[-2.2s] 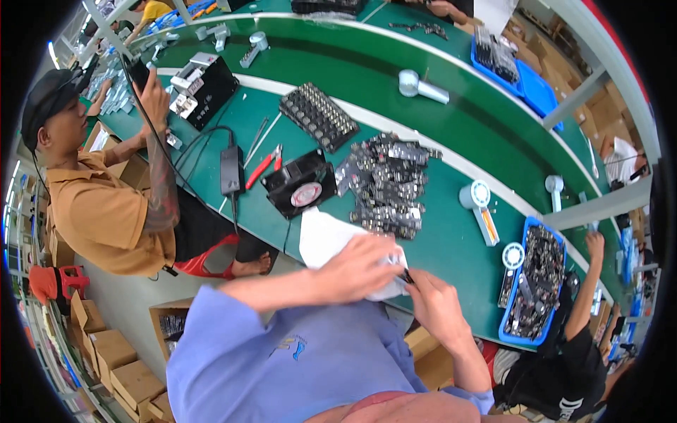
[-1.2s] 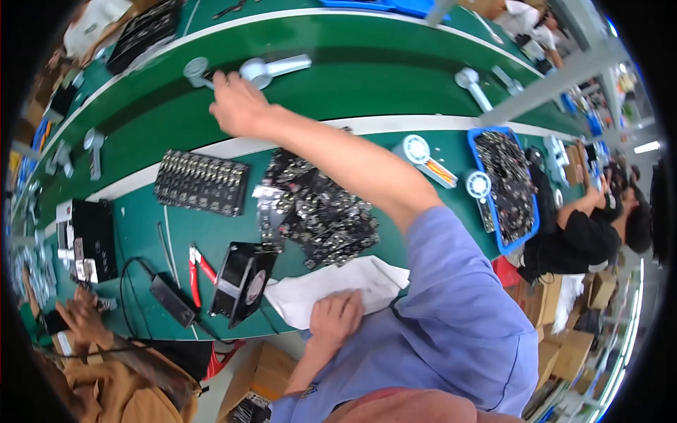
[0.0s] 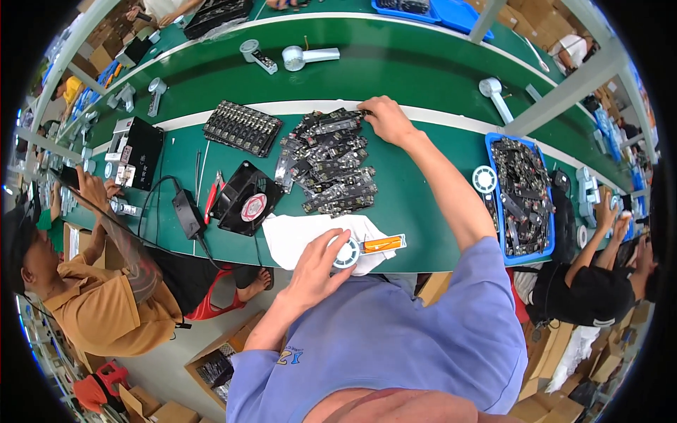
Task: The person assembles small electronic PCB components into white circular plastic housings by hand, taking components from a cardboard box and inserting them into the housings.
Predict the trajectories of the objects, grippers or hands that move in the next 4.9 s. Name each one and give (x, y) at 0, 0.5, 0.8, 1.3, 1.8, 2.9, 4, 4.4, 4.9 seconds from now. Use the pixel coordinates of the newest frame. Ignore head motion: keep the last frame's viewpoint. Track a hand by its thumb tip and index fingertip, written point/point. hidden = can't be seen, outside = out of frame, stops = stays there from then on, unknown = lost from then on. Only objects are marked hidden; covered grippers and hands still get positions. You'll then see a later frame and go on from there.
narrow black circuit board: (354, 113) (353, 107) (324, 110) (356, 123) (402, 200) (384, 250) (388, 271) (384, 274) (362, 276)
left hand: (349, 267)/(347, 232) (348, 263)/(345, 228) (350, 265)/(348, 230) (347, 265)/(345, 230) (367, 256)/(367, 244) (367, 250)/(367, 245) (367, 260)/(370, 250) (358, 275)/(362, 266) (361, 285)/(351, 271)
right hand: (368, 116)/(360, 106) (372, 112)/(365, 105) (328, 109)/(327, 102) (370, 140)/(364, 127) (399, 202)/(399, 188) (385, 247)/(378, 237) (383, 256)/(379, 248) (373, 266)/(372, 252) (366, 277)/(364, 264)

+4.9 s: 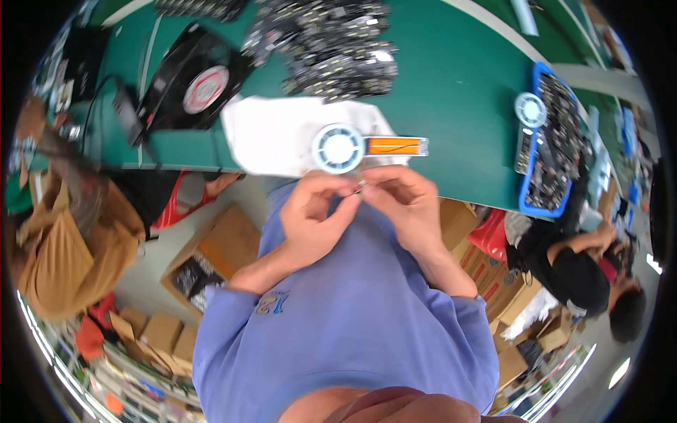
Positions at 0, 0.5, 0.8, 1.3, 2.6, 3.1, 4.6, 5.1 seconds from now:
light blue handheld fan housing: (362, 147) (362, 147) (362, 147) (362, 147) (354, 145) (362, 155) (360, 149) (347, 151)
narrow black circuit board: (355, 191) (320, 197) (319, 191) (321, 196) (397, 175) (400, 164) (404, 195) (363, 201)
left hand: (352, 202)/(342, 184) (308, 182)/(300, 166) (306, 180)/(294, 166) (305, 173)/(296, 159) (355, 163)/(366, 138) (362, 168)/(373, 159) (379, 170)/(381, 164) (360, 190)/(363, 176)
right hand: (360, 193)/(359, 174) (331, 181)/(326, 172) (328, 183)/(325, 173) (330, 188)/(324, 179) (379, 176)/(394, 144) (394, 157)/(388, 140) (397, 172)/(394, 156) (378, 173)/(374, 164)

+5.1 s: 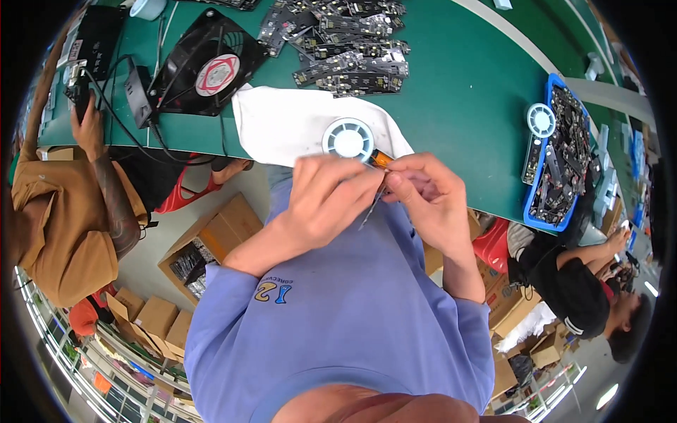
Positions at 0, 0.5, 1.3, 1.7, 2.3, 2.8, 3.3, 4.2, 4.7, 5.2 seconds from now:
light blue handheld fan housing: (362, 149) (362, 149) (362, 149) (362, 149) (362, 149) (369, 153) (364, 151) (373, 153) (384, 139) outside
narrow black circuit board: (373, 203) (367, 201) (344, 205) (343, 205) (379, 188) (395, 184) (390, 176) (389, 166) (405, 155) outside
left hand: (371, 192)/(376, 178) (370, 209)/(372, 185) (357, 208)/(356, 183) (355, 208)/(349, 179) (364, 202)/(352, 175) (364, 172)/(372, 159) (354, 171)/(357, 162) (367, 167)/(382, 150) (140, 33)/(126, 15) (166, 3)/(150, 1)
right hand: (391, 177)/(388, 167) (384, 188)/(381, 176) (380, 190)/(380, 175) (378, 197)/(374, 182) (377, 202)/(406, 173) (384, 197)/(402, 169) (389, 188)/(396, 157) (397, 176)/(393, 153) (414, 166)/(413, 138) outside

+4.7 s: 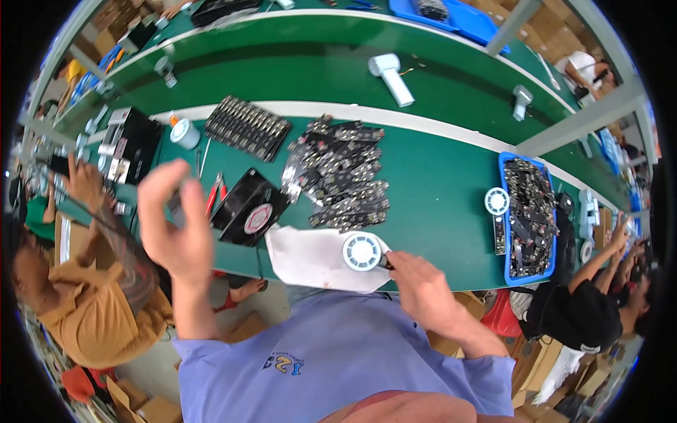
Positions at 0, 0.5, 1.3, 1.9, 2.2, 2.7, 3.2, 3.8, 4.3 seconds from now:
light blue handheld fan housing: (372, 257) (431, 70) (423, 72) (423, 72) (423, 72) (423, 72) hidden hidden hidden
light blue handheld fan housing: (183, 131) (171, 139) (365, 279) (355, 267) (358, 264) (359, 269) (362, 265) stops
light blue handheld fan housing: (389, 76) (389, 76) (397, 98) (429, 165) stops
narrow black circuit board: (389, 264) (437, 77) (429, 81) (429, 81) (429, 81) (429, 81) hidden hidden hidden
narrow black circuit board: hidden hidden hidden hidden hidden (349, 207) (421, 222) (392, 266) (385, 272)
left hand: (198, 185)/(187, 168) (186, 135)/(171, 129) (344, 308)/(371, 285) (350, 288)/(351, 279) (359, 282)/(363, 276) (364, 279)/(369, 274) (364, 276)/(366, 270) (368, 270)/(368, 265) (369, 273)/(369, 269)
right hand: (398, 270)/(393, 250) (436, 85)/(436, 83) (416, 130)/(419, 119) (396, 259)/(393, 247) (373, 282)/(371, 273) (347, 210)/(347, 192) (427, 228)/(429, 215) (388, 269)/(387, 257) (384, 275)/(385, 261)

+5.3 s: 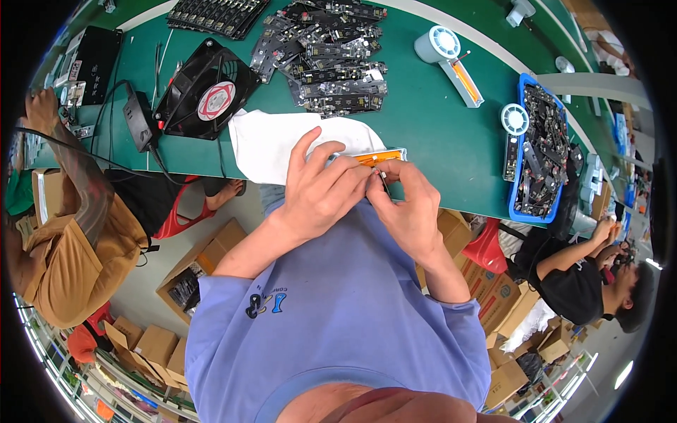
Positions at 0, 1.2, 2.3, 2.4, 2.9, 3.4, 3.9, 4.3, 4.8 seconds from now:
narrow black circuit board: (384, 183) (384, 162) (383, 171) (383, 172) (384, 177) (380, 176) (383, 186) (357, 206) (336, 216)
left hand: (360, 177)/(363, 170) (363, 181)/(370, 173) (363, 170)/(363, 164) (363, 170)/(364, 164) (361, 172)/(363, 167) (359, 175)/(363, 169) (354, 178)/(360, 171) (324, 220)/(327, 197) (350, 213)/(346, 196)
right hand: (372, 177)/(381, 164) (381, 163)/(377, 155) (377, 178)/(381, 160) (377, 179)/(381, 160) (376, 181)/(378, 161) (377, 184)/(379, 164) (374, 190)/(376, 169) (347, 201)/(351, 181) (364, 202)/(364, 191)

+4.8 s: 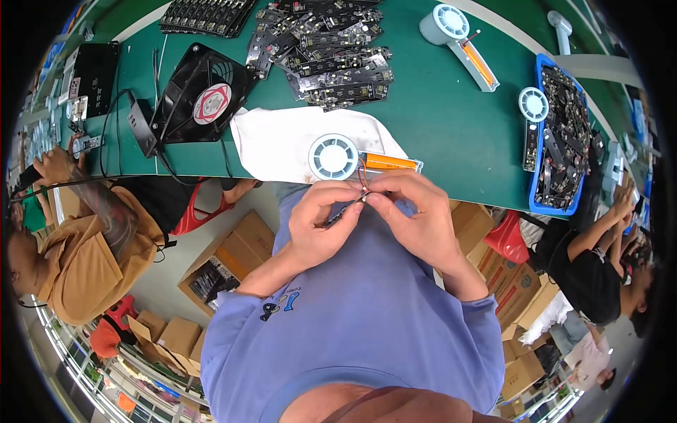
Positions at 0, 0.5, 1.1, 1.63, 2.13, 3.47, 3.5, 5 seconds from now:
light blue handheld fan housing: (355, 160) (355, 160) (355, 160) (367, 153) (365, 153) (366, 158) (367, 155) outside
narrow black circuit board: (344, 213) (328, 200) (330, 206) (411, 188) (401, 173) (383, 162) (385, 162) outside
left hand: (360, 209)/(355, 192) (316, 186)/(307, 170) (310, 177)/(298, 159) (346, 170)/(355, 156) (350, 163)/(361, 150) (360, 166)/(370, 149) (360, 165)/(371, 149) (345, 168)/(343, 150)
right hand: (373, 198)/(373, 186) (345, 195)/(341, 187) (332, 183)/(333, 168) (397, 194)/(414, 168) (394, 180)/(404, 158) (390, 175)/(386, 150) (390, 175)/(386, 148) outside

